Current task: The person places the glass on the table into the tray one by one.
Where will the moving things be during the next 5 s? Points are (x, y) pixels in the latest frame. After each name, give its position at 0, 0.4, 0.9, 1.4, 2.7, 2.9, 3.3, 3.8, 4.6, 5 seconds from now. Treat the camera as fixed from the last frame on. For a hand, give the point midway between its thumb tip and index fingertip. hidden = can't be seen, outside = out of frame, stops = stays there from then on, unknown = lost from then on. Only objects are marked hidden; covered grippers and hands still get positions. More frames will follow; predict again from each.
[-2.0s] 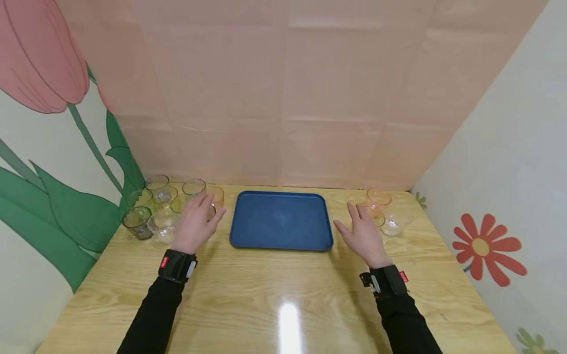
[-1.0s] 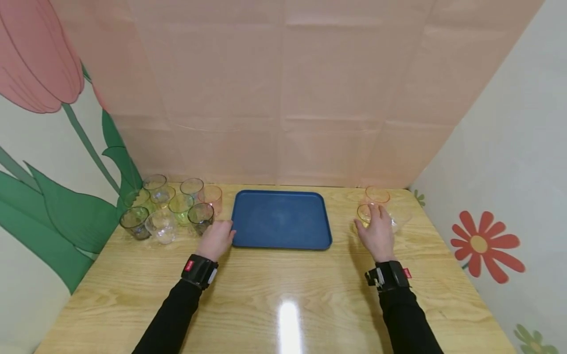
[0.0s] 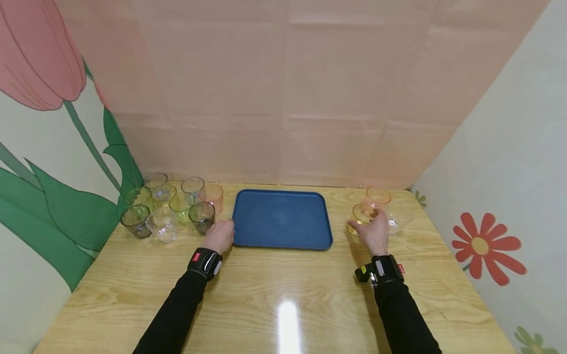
yellow glass: (361, 217) (350, 212) (337, 205) (325, 201) (318, 195) stops
right hand: (377, 215) (366, 207) (351, 200) (340, 196) (331, 192) (330, 191) (330, 190) (331, 190) (337, 191) (344, 192)

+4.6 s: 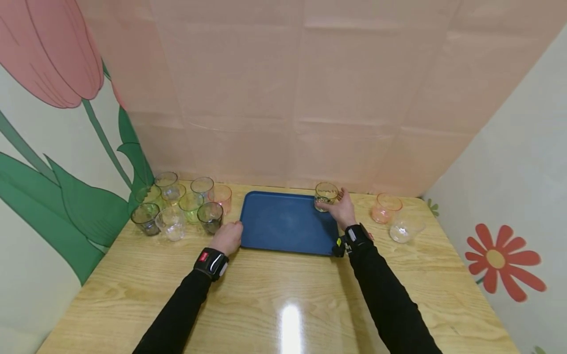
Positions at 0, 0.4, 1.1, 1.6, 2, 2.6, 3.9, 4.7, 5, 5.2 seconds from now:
clear glass: (406, 228) (406, 228) (406, 228) (406, 228) (406, 228) (404, 226) (374, 221) (353, 218) (345, 219) (340, 219)
right hand: (346, 195) (353, 197) (378, 203) (417, 208) (430, 216) (424, 222) (387, 213) (367, 210) (359, 209) (354, 210)

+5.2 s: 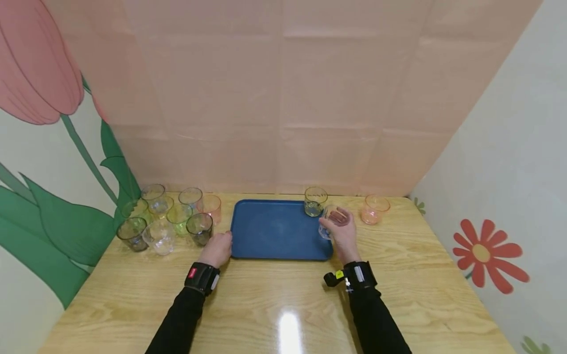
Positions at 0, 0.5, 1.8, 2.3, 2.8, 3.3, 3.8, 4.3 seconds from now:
clear glass: (330, 222) (323, 222) stops
right hand: (344, 213) (334, 212) (330, 213) (334, 215) (348, 217) (376, 213) (392, 214) (393, 204)

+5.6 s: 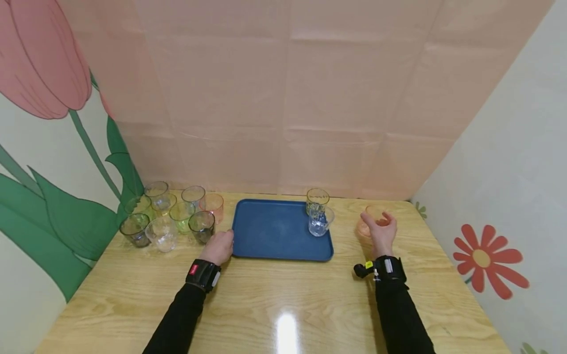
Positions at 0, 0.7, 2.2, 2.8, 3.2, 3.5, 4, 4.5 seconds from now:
pink glass: (370, 220) (363, 228) (333, 232) (323, 240) stops
right hand: (389, 212) (382, 220) (342, 226) (335, 235) (337, 236) (350, 228) (355, 235) (350, 242)

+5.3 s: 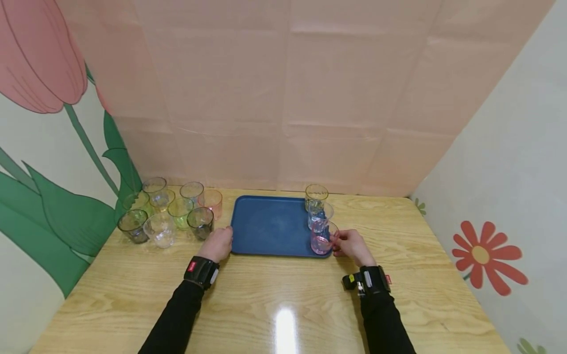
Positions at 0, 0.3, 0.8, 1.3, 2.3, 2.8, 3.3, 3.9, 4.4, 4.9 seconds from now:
dark gray glass: (200, 222) (200, 222) (200, 222) (200, 222) (202, 220) (204, 219) (210, 213) (230, 211) (247, 203) (265, 199)
left hand: (246, 239) (246, 240) (244, 240) (242, 229) (219, 217) (218, 216) (227, 208) (252, 206) (266, 198) (286, 195)

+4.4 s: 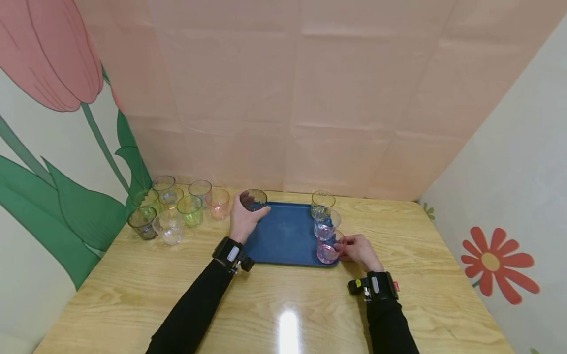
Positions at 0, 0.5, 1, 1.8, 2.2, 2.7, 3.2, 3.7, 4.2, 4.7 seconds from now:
dark gray glass: (253, 203) (272, 199) (286, 201) (295, 202) (297, 205) stops
left hand: (273, 199) (292, 196) (305, 198) (313, 199) (315, 202) (314, 202) (314, 200) (312, 202) (307, 205) (299, 204)

